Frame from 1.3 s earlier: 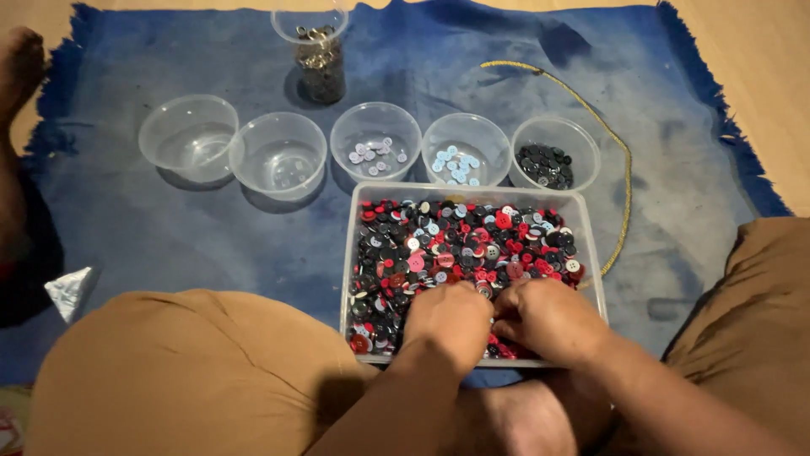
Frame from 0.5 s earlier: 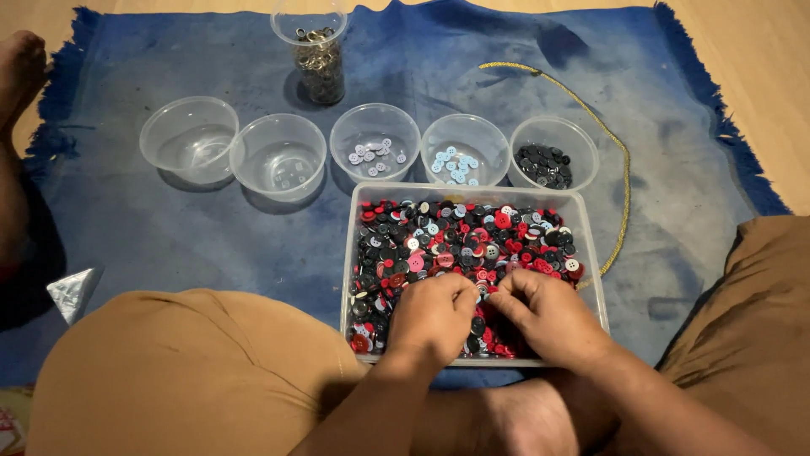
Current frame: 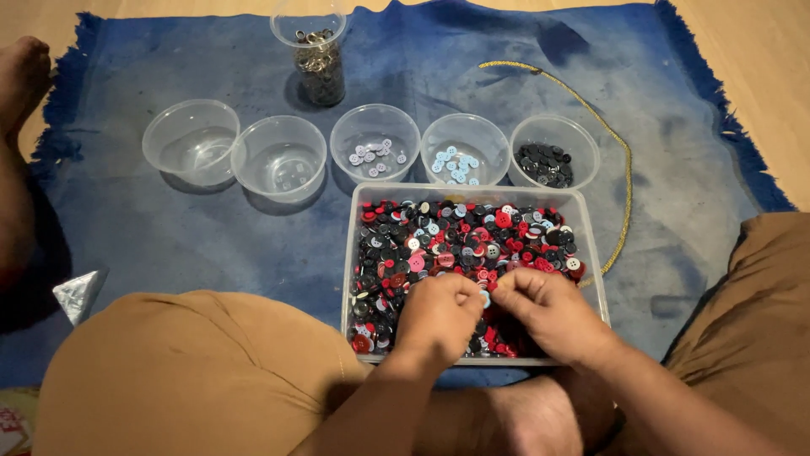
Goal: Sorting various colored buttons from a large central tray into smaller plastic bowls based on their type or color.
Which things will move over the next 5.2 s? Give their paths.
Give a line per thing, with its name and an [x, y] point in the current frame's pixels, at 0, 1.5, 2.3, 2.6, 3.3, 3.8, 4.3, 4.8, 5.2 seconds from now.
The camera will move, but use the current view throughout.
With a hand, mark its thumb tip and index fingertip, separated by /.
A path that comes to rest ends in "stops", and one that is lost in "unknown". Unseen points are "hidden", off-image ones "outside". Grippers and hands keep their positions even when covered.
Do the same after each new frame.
light blue button: [485, 299] [494, 291] [471, 201] hidden hidden hidden hidden hidden hidden
light blue button: hidden hidden hidden hidden [538, 248] [525, 262] [499, 189] hidden hidden
left hand: [474, 305]/[479, 302] [482, 294]/[488, 302] [463, 205]/[466, 214] [459, 160]/[471, 168] [489, 258]/[487, 263] [512, 268]/[516, 274] [485, 197]/[491, 197] [466, 247]/[472, 240] [475, 312]/[481, 301]
right hand: [502, 296]/[495, 306] [504, 300]/[490, 290] [548, 298]/[528, 302] [532, 279]/[527, 272] [544, 250]/[538, 249] [532, 268]/[529, 268] [533, 282]/[527, 271] [499, 342]/[474, 349] [521, 280]/[511, 244]

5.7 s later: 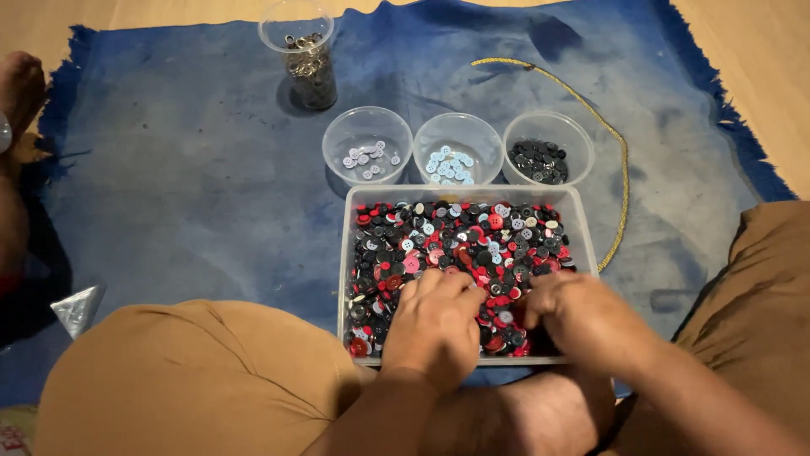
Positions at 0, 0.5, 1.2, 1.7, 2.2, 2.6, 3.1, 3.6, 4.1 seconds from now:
light blue button: hidden hidden hidden hidden [510, 230] [499, 162] [508, 178] hidden hidden
left hand: [470, 316]/[481, 294] [460, 309]/[466, 297] [458, 310]/[462, 301] [458, 313]/[460, 301] [459, 311]/[457, 300] [462, 310]/[459, 301] [459, 308]/[458, 300] [459, 312]/[459, 301] [460, 309]/[460, 312]
right hand: [555, 316]/[535, 329] [514, 258]/[509, 249] [524, 249]/[514, 252] [501, 265]/[501, 258] [522, 230]/[523, 234] [509, 157]/[508, 173] [514, 174]/[509, 174] [452, 151]/[446, 135] [512, 267]/[510, 264]

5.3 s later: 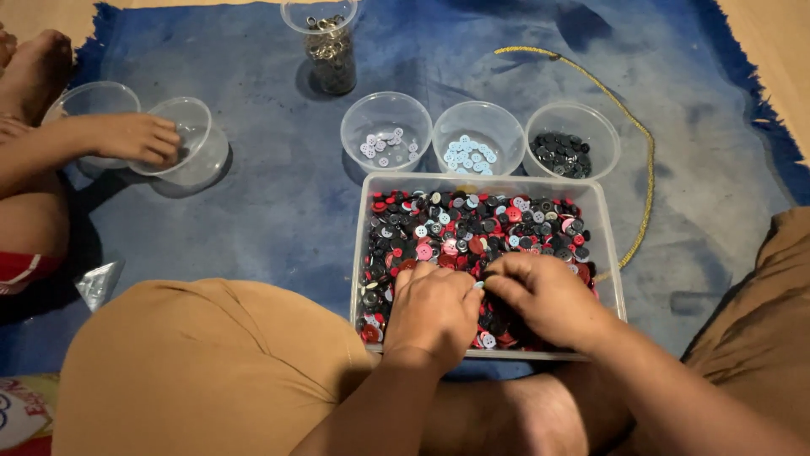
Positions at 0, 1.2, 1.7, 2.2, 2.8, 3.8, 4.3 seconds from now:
right hand: [495, 285]/[491, 288] [517, 249]/[520, 239] [529, 249]/[524, 238] [511, 260]/[513, 257] [523, 169]/[526, 167] [517, 224]/[530, 224] [520, 222]/[538, 220]

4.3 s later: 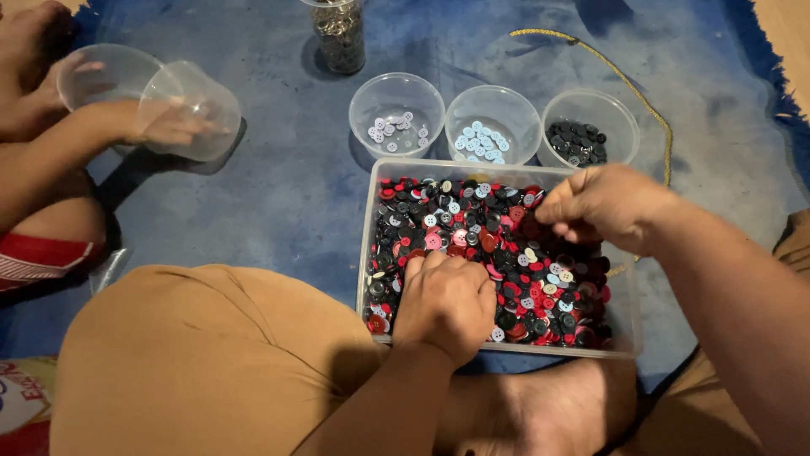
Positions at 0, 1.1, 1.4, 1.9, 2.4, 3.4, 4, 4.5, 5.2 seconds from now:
pale lavender button: hidden hidden hidden hidden [552, 273] [489, 275] [478, 248] hidden hidden
left hand: [491, 280]/[479, 293] [490, 284]/[479, 294] [489, 284]/[478, 294] [490, 282]/[479, 296] [490, 286]/[479, 297] [493, 286]/[479, 296] [474, 261]/[476, 258] [424, 182]/[426, 193] [466, 202]/[473, 200]
right hand: [532, 215]/[550, 213] [541, 272]/[539, 270] [535, 214]/[530, 217] [555, 266]/[554, 259] [560, 277]/[556, 281] [503, 285]/[491, 281] [491, 257]/[474, 244] [501, 214]/[499, 201] [477, 219]/[484, 216]

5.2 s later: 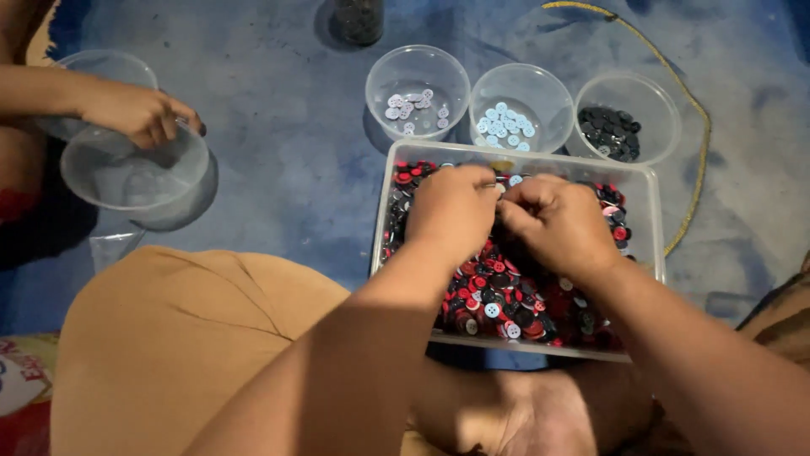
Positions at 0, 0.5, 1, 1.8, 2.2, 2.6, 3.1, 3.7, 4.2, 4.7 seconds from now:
black button: [491, 185] [508, 165] [525, 145] stops
light blue button: hidden hidden hidden hidden hidden hidden hidden [551, 231] [527, 255] hidden
left hand: [490, 193]/[496, 190] [510, 124]/[509, 114] [492, 185]/[484, 200] [487, 202]/[498, 211] [483, 143]/[489, 159] [483, 188]/[486, 185] [483, 268]/[488, 259] [511, 274]/[515, 251] [514, 268]/[517, 270] [509, 131]/[503, 145]
right hand: [499, 210]/[506, 208] [538, 222]/[536, 225] [531, 211]/[524, 194] [513, 205]/[503, 209] [517, 185]/[514, 182] [489, 175]/[500, 189] [506, 248]/[499, 247] [562, 240]/[560, 243] [542, 260]/[539, 280] [476, 239]/[487, 234]

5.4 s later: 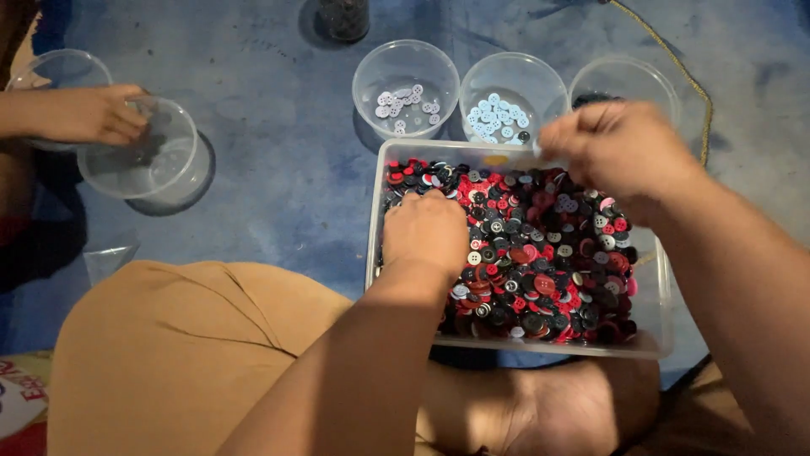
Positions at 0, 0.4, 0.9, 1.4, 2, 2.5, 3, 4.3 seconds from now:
left hand: [443, 225]/[438, 223] [446, 215]/[447, 224] [446, 218]/[439, 229] [482, 210]/[483, 212] [504, 192]/[509, 188] [508, 126]/[514, 121] [463, 66]/[483, 76] [544, 100]/[532, 72]
right hand: [550, 140]/[544, 143] [497, 218]/[489, 209] [469, 227]/[468, 225] [497, 209]/[498, 211] [529, 190]/[525, 194] [542, 184]/[536, 187] [535, 214]/[526, 214] [496, 291]/[488, 281]

